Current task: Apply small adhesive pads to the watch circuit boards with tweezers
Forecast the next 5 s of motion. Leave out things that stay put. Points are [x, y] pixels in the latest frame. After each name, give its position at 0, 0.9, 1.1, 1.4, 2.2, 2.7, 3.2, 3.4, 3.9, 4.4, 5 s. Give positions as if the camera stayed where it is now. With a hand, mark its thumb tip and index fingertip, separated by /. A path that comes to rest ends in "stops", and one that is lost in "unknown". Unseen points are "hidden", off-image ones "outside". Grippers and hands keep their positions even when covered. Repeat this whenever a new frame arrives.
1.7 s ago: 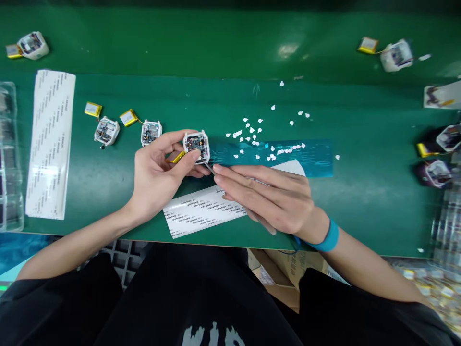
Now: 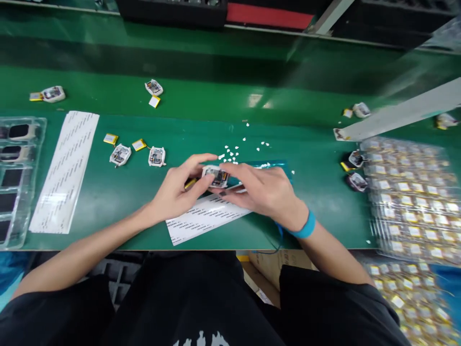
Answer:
metal tweezers: [234, 187] [219, 203] [234, 192] [235, 204] [226, 206] [230, 192] [248, 181] [294, 181] [282, 188] [290, 183] [258, 181]
white watch case with battery: [215, 177] [203, 183] [202, 182] [205, 185] [206, 183] [205, 188] [212, 190] [226, 213] [222, 210] [224, 209] [214, 187]
white printed adhesive pad sheet: [215, 213] [215, 213] [215, 213] [215, 213] [215, 213] [215, 213] [215, 213] [234, 202] stops
left hand: [212, 176]/[217, 163] [204, 183]/[215, 177] [208, 183]/[213, 179] [212, 188]/[216, 183] [209, 187]/[208, 178] [207, 190]/[206, 189] [215, 198]/[218, 192] [220, 214]/[227, 213] [220, 211]/[230, 208] [219, 210]/[230, 210] [218, 200]/[225, 176]
right hand: [218, 185]/[224, 165] [226, 186]/[212, 184] [228, 180]/[216, 181] [226, 187]/[215, 180] [226, 191]/[213, 178] [216, 189]/[208, 182] [232, 178]/[221, 187] [292, 166]/[257, 179] [275, 181]/[262, 197] [283, 179]/[269, 182] [243, 175]/[230, 183]

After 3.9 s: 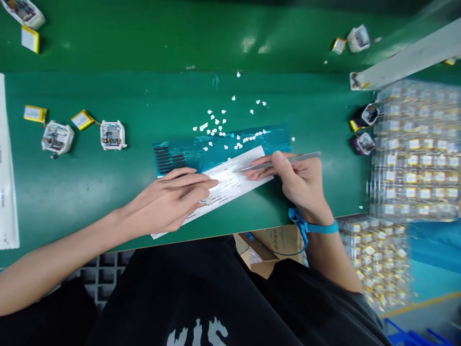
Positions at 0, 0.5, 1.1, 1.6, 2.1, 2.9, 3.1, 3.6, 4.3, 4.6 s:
metal tweezers: [279, 162] [291, 157] [248, 162] [245, 165] [244, 171] [220, 150] [220, 158] [231, 157] [216, 190] [209, 194]
white watch case with battery: [202, 201] [202, 205] [178, 178] [177, 178] [175, 178] [171, 171] [173, 169] [146, 130] [142, 139] [145, 145]
left hand: [202, 199]/[215, 192] [200, 200]/[213, 199] [196, 190]/[204, 157] [197, 190]/[204, 158] [190, 182]/[204, 162] [170, 175]/[181, 172] [170, 175]/[182, 173] [156, 140]/[161, 134] [159, 144]/[141, 152] [163, 149]/[147, 155]
right hand: [270, 154]/[254, 175] [283, 152]/[263, 158] [226, 154]/[209, 167] [223, 158]/[205, 168] [216, 169]/[197, 170] [204, 156]/[189, 155] [203, 162]/[187, 161] [215, 149]/[197, 144] [200, 185]/[184, 190] [193, 188]/[179, 192]

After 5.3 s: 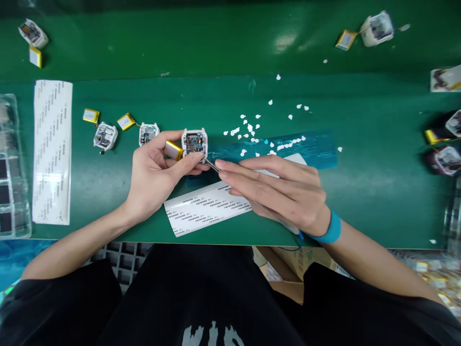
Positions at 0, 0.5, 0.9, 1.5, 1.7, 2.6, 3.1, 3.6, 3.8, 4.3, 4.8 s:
metal tweezers: [249, 196] [264, 179] outside [296, 138] [260, 173] [243, 212] [252, 200] [259, 203] [251, 201] [248, 211] [246, 201]
white watch case with battery: [194, 145] [174, 56] [151, 45] stops
white watch case with battery: [377, 29] [377, 29] [377, 29] [299, 62] [226, 145] [204, 173] [209, 179] [209, 182] [203, 182] stops
white printed adhesive pad sheet: [226, 201] [226, 201] [243, 201] [227, 204] stops
left hand: [206, 156]/[193, 138] [171, 85]/[175, 56] [219, 231]/[232, 214] [203, 177]/[216, 152] [224, 167]/[230, 130] [204, 173]/[209, 166] [214, 179]/[220, 169] [219, 179]/[223, 172] [217, 177]/[219, 173] [215, 183]/[218, 185] [211, 182]/[216, 173]
right hand: [233, 186]/[218, 181] [248, 171]/[236, 159] [442, 3]/outside [288, 84]/[305, 63] [235, 161]/[240, 131] [226, 184]/[211, 174] [236, 173]/[219, 173] [238, 173]/[221, 170] [242, 173]/[219, 172] [234, 186]/[218, 179] [247, 170]/[220, 158]

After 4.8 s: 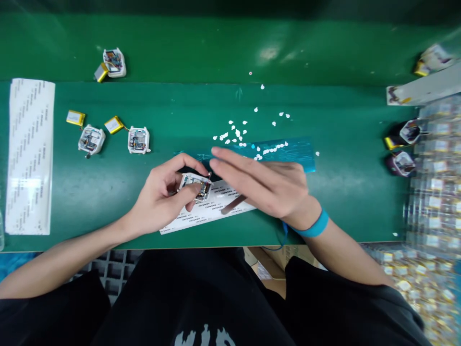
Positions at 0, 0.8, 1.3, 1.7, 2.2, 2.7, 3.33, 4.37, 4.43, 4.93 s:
metal tweezers: [235, 204] [215, 219] [246, 183] [413, 206] [306, 185] [329, 179] [265, 193] [275, 151] [276, 148] [242, 172]
white watch case with battery: [194, 186] [196, 191] [198, 202] [225, 216] [224, 215] [220, 213] [212, 198] [191, 162] [183, 156] [199, 179]
white printed adhesive pad sheet: [218, 202] [218, 202] [218, 202] [227, 196] [228, 193] stops
left hand: [201, 186]/[206, 177] [200, 189]/[197, 190] [205, 201]/[202, 194] [219, 215]/[224, 213] [217, 213]/[229, 210] [219, 210]/[226, 208] [220, 214]/[230, 185] [195, 164]/[206, 151] [187, 151]/[196, 143] [194, 185]/[205, 182]
right hand: [235, 173]/[209, 162] [222, 195]/[202, 183] [204, 195]/[205, 194] outside/[362, 187] [297, 179]/[281, 187] [329, 174]/[304, 174] [256, 184]/[235, 183] unknown

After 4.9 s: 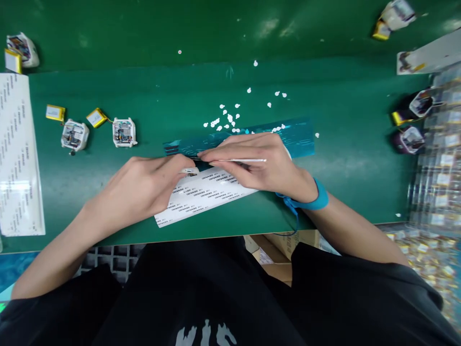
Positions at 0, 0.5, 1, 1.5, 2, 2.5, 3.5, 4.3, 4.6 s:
metal tweezers: [232, 161] [254, 149] [236, 188] [223, 198] [218, 201] [220, 201] [221, 191] [235, 189] [232, 189]
white watch case with battery: [189, 171] [151, 123] [164, 136] [158, 142] [159, 147] [159, 149] [165, 145] [162, 136] [152, 98]
left hand: [183, 177]/[196, 174] [156, 128]/[160, 114] [169, 138]/[169, 148] [171, 143]/[149, 149] [172, 149]/[152, 159] [168, 152]/[149, 159] [180, 147]/[168, 135] [178, 149]/[171, 127] [161, 127]/[151, 92]
right hand: [214, 166]/[198, 166] [237, 142]/[224, 130] [221, 191]/[204, 191] [202, 189]/[192, 195] [199, 196]/[189, 197] [203, 196]/[191, 190] [214, 184]/[194, 177] [218, 177]/[201, 169] [219, 179]/[198, 174]

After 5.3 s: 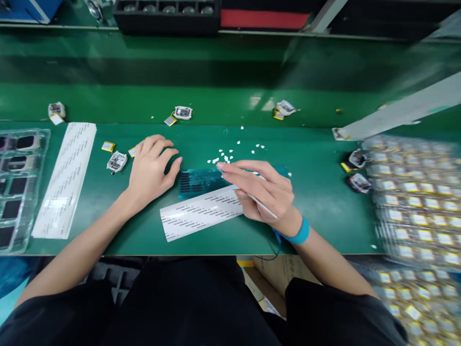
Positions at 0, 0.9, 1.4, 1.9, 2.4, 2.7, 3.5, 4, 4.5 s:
metal tweezers: [252, 197] [229, 202] [219, 205] [212, 209] [210, 215] [211, 220] [219, 196] [215, 210] [219, 206]
white watch case with battery: [286, 108] [225, 147] [194, 185] [195, 190] [191, 188] [192, 191] [189, 191] [192, 199] [192, 197]
left hand: [180, 162]/[182, 157] [186, 173]/[191, 148] [199, 184]/[206, 177] [194, 190]/[204, 180] [195, 191]/[204, 179] [194, 193]/[206, 183] [198, 189]/[203, 189] [203, 196]/[206, 200] [203, 195]/[206, 195]
right hand: [233, 188]/[219, 176] [220, 161]/[230, 145] [209, 188]/[205, 185] [215, 190]/[202, 189] [210, 194]/[201, 187] [213, 204]/[198, 194] [210, 193]/[201, 191] [215, 194]/[202, 189] [222, 184]/[206, 181]

